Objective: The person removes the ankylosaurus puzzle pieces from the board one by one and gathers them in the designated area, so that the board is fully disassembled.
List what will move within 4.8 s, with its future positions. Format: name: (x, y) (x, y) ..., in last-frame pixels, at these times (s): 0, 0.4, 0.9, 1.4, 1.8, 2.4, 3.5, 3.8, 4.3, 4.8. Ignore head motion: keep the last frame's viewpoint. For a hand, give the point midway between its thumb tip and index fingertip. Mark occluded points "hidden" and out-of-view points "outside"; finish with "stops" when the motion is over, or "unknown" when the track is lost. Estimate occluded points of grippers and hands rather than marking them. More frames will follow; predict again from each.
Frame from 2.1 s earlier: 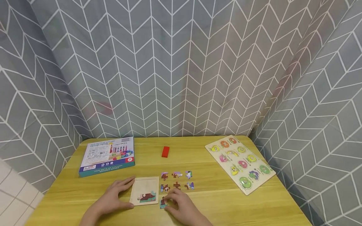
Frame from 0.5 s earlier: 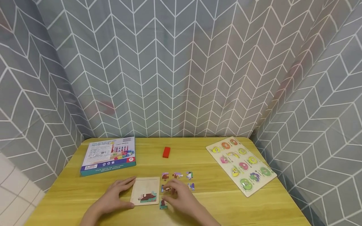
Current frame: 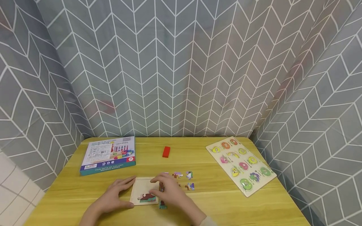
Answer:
brown dinosaur-belly jigsaw piece with teal edge: (144, 198) (144, 198) (144, 198) (144, 198) (144, 198) (144, 198) (143, 198) (143, 198) (144, 192) (146, 185)
right hand: (147, 188) (139, 195) (141, 199) (140, 198) (141, 198) (141, 198) (141, 201) (141, 200) (142, 193) (144, 187)

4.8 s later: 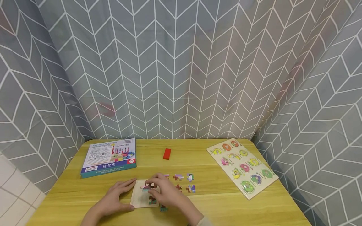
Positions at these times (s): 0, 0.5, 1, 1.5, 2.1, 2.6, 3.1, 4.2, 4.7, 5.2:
brown dinosaur-belly jigsaw piece with teal edge: (147, 188) (146, 189) (142, 196) (140, 199) (141, 196) (143, 193) (145, 191) (147, 189) stops
right hand: (144, 189) (144, 191) (145, 192) (144, 195) (136, 199) (141, 192) (145, 192) (143, 191) stops

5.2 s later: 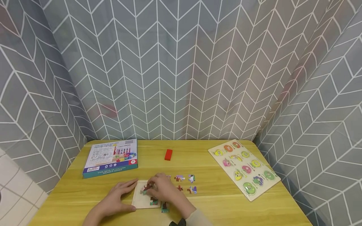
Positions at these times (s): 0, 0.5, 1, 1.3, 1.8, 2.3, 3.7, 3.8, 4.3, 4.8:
brown dinosaur-belly jigsaw piece with teal edge: (148, 187) (162, 178) (183, 192) (181, 205) stops
right hand: (144, 190) (159, 179) (181, 194) (178, 206) (178, 207) (178, 207) (174, 195) (172, 191) (157, 187) (151, 197)

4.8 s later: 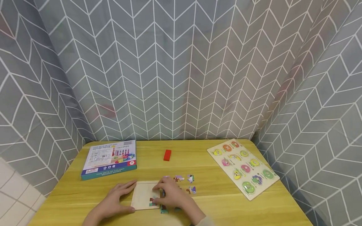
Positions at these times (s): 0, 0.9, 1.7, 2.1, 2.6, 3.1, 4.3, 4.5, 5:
teal jigsaw corner piece with brown tab: (153, 202) (153, 202) (153, 201) (153, 201) (152, 196) (159, 177) (194, 197) (193, 204) (193, 205)
right hand: (150, 198) (150, 202) (150, 205) (151, 203) (151, 196) (156, 178) (192, 200) (191, 206) (191, 210)

